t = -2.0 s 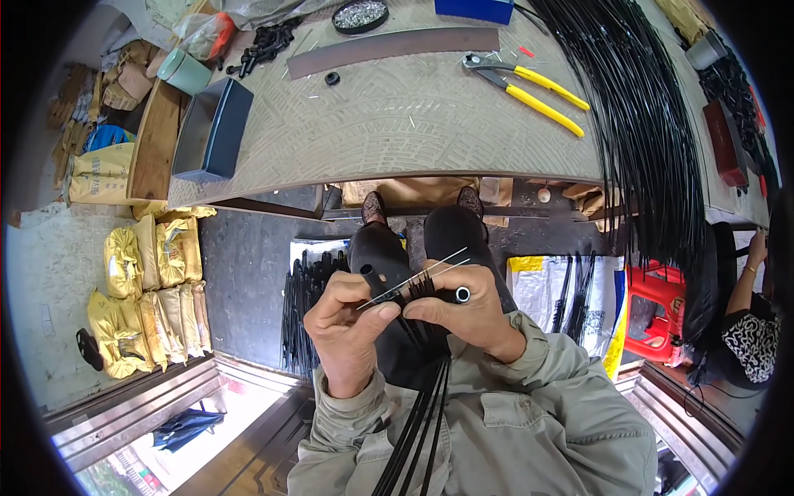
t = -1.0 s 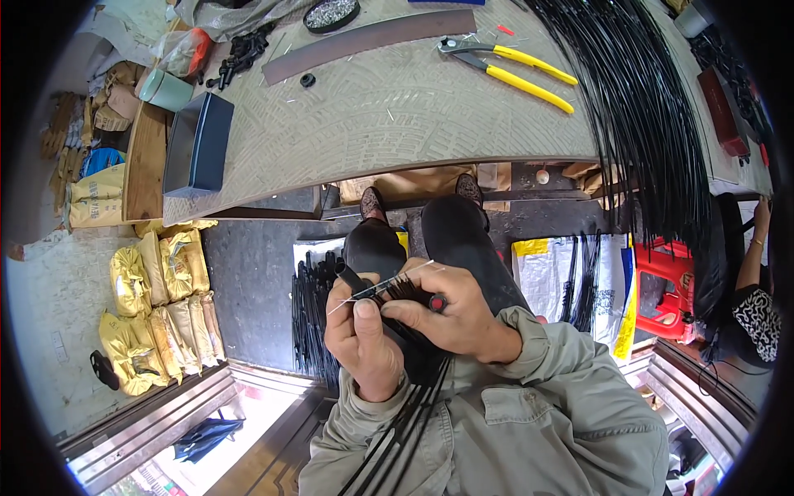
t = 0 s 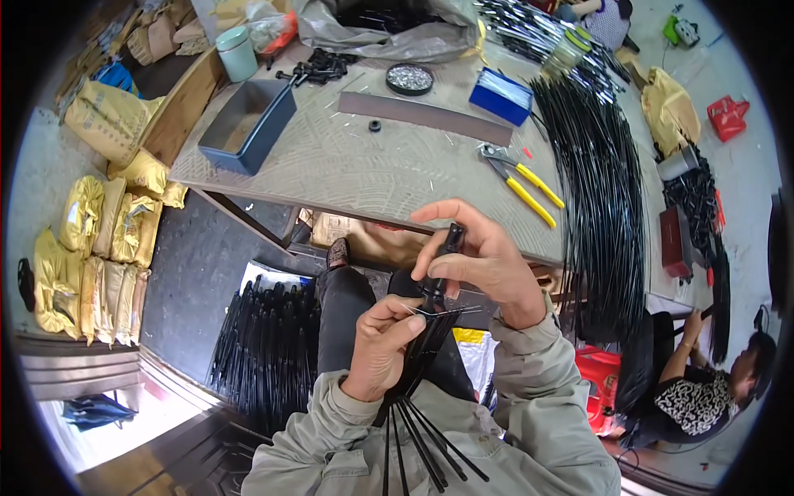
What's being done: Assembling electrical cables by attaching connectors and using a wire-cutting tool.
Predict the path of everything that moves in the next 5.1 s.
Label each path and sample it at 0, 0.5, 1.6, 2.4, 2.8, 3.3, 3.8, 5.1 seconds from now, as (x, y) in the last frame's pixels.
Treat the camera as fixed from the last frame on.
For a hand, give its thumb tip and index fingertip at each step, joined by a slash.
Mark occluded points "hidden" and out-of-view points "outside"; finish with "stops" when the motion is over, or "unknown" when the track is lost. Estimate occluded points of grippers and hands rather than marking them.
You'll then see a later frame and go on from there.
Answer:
black rib bundle with wired connector: (424, 341) (416, 340) (406, 346) (387, 350) (383, 354) (378, 332) (302, 326) (288, 332)
left hand: (418, 320)/(415, 309) (413, 314)/(413, 294) (398, 312)/(400, 284) (347, 315)/(363, 290) (337, 319)/(354, 289) (337, 311)/(358, 290) (328, 338)/(306, 306) (288, 338)/(284, 313)
right hand: (435, 264)/(417, 231) (409, 272)/(409, 229) (407, 290)/(437, 225) (375, 322)/(374, 324) (370, 321)/(366, 327) (378, 333)/(375, 338) (343, 338)/(350, 325) (312, 345)/(311, 331)

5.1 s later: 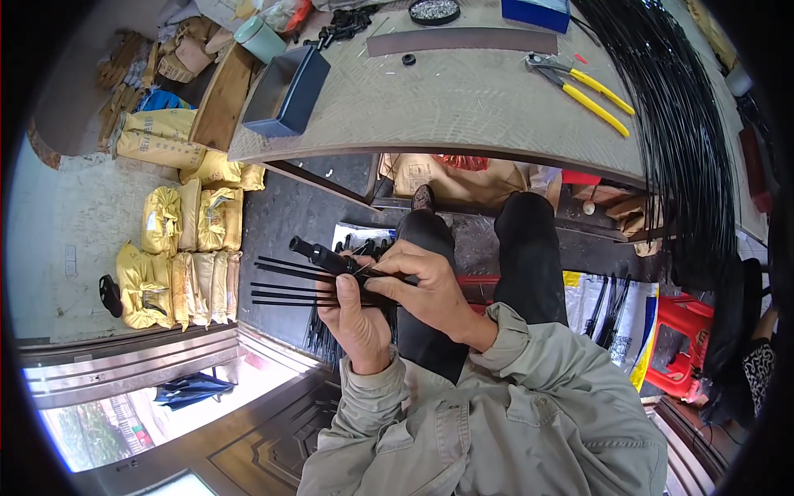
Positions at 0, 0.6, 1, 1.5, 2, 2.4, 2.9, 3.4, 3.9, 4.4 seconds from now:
black rib bundle with wired connector: (345, 275) (342, 279) (340, 283) (340, 286) (329, 293) (327, 297) (320, 293) (326, 303) (366, 292) (423, 285)
left hand: (341, 280)/(340, 256) (331, 287)/(346, 260) (329, 289)/(346, 265) (333, 294)/(347, 267) (329, 308)/(356, 274) (327, 314)/(357, 280) (307, 316)/(345, 282) (320, 320)/(353, 286) (425, 290)/(398, 268) (452, 293)/(435, 283)
right hand: (372, 287)/(370, 273) (370, 292)/(372, 281) (374, 297)/(377, 283) (374, 296)/(376, 282) (371, 308)/(385, 296) (371, 309)/(386, 295) (358, 315)/(374, 282) (363, 316)/(371, 274) (420, 288)/(397, 233) (574, 100)/(594, 95)

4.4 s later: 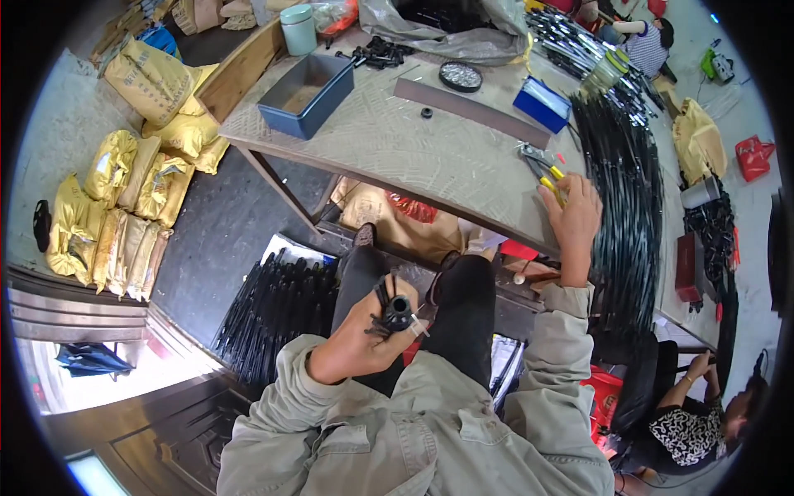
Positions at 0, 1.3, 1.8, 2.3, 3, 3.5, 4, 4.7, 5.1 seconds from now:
black rib bundle with wired connector: (395, 312) (374, 345) (392, 345) (366, 343) (345, 357) (333, 349) (359, 357) (379, 390) (361, 333)
yellow-handled wire cutters: (546, 176) (462, 337) (471, 327) (484, 307) (448, 307) (445, 328) (457, 326) (479, 284) (472, 310)
left hand: (416, 324)/(409, 312) (411, 341)/(402, 324) (414, 350)/(408, 331) (408, 336)/(393, 324) (393, 340)/(381, 330) (394, 345)/(369, 324) (403, 349)/(392, 334) (409, 385)/(414, 366) (388, 334)/(384, 318)
right hand: (541, 189)/(559, 189) (452, 356)/(449, 339) (495, 324)/(493, 320) (440, 364)/(444, 336) (400, 348)/(410, 341) (436, 346)/(440, 331) (467, 331)/(468, 322) (478, 295)/(463, 279) (472, 289)/(453, 281)

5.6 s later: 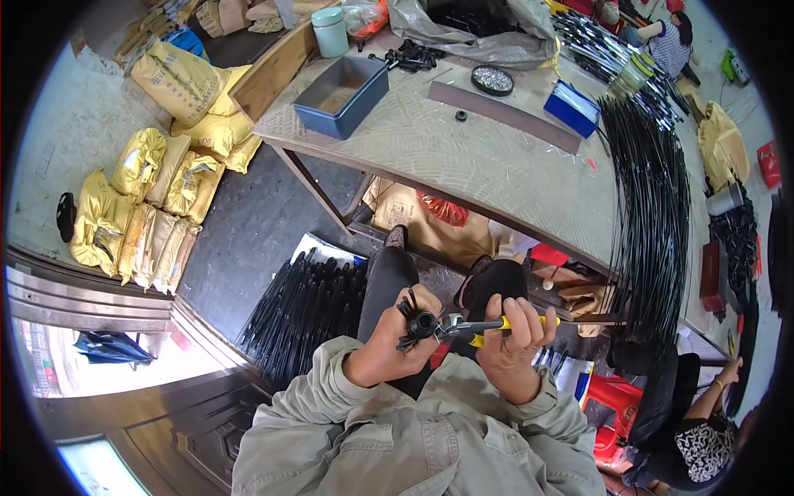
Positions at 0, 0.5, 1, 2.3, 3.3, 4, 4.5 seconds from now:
black rib bundle with wired connector: (418, 324) (418, 377) (405, 362) (407, 329) (356, 325) (359, 347) (366, 335)
yellow-handled wire cutters: (490, 326) (497, 392) (487, 375) (459, 334) (487, 306) (467, 362) (467, 338)
left hand: (436, 330)/(433, 315) (438, 396)/(468, 352) (433, 396)/(459, 350) (446, 354)/(435, 297) (402, 325)/(381, 255) (402, 385)/(431, 313) (423, 373)/(431, 321)
right hand: (492, 314)/(492, 308) (517, 400)/(495, 372) (520, 398)/(492, 372) (457, 346)/(467, 327) (470, 304)/(463, 287) (501, 392)/(470, 362) (506, 367)/(484, 331)

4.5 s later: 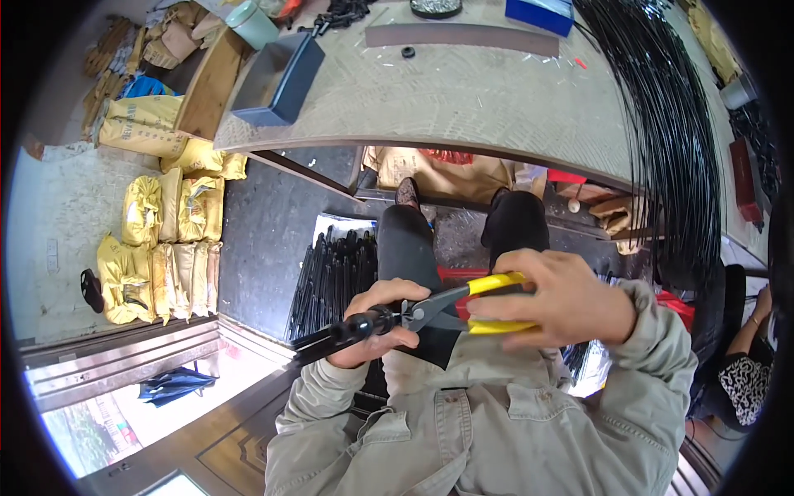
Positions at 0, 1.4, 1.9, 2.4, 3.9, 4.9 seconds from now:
black rib bundle with wired connector: (354, 331) (337, 267) (336, 304) (329, 266) (324, 227) (336, 305)
yellow-handled wire cutters: (469, 308) (433, 298) (456, 302) (473, 157) outside (432, 209)
left hand: (423, 359)/(423, 298) (317, 275)/(397, 260) (318, 317)/(389, 282) (306, 269)/(362, 234) (321, 222)/(365, 203) (330, 309)/(383, 242)
right hand: (522, 332)/(486, 297) (452, 332)/(443, 323) (474, 325)/(465, 303) (460, 199)/(466, 187) outside (414, 248)/(405, 237)

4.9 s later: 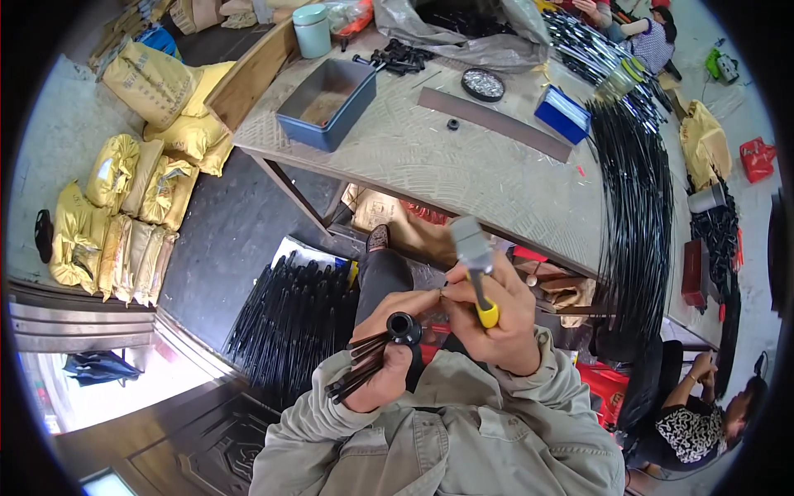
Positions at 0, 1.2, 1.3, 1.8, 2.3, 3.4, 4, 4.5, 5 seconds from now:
black rib bundle with wired connector: (387, 341) (422, 374) (419, 373) (404, 363) (403, 358) (346, 347) (351, 346) (351, 346) (359, 350)
yellow-handled wire cutters: (478, 275) (503, 351) (500, 345) (467, 337) (482, 307) (473, 345) (453, 333) (452, 333) (460, 332)
left hand: (399, 345)/(428, 293) (434, 384)/(450, 347) (432, 382)/(448, 345) (414, 369)/(435, 331) (422, 366)/(436, 332) (341, 361)/(397, 338) (351, 359)/(407, 339) (350, 358)/(407, 332) (368, 366)/(401, 331)
right hand: (452, 302)/(454, 294) (457, 356)/(463, 353) (455, 356)/(460, 349) (445, 353)/(450, 336) (433, 355)/(438, 338) (494, 342)/(487, 333) (483, 325)/(463, 295) (484, 328)/(464, 297) (489, 327)/(470, 297)

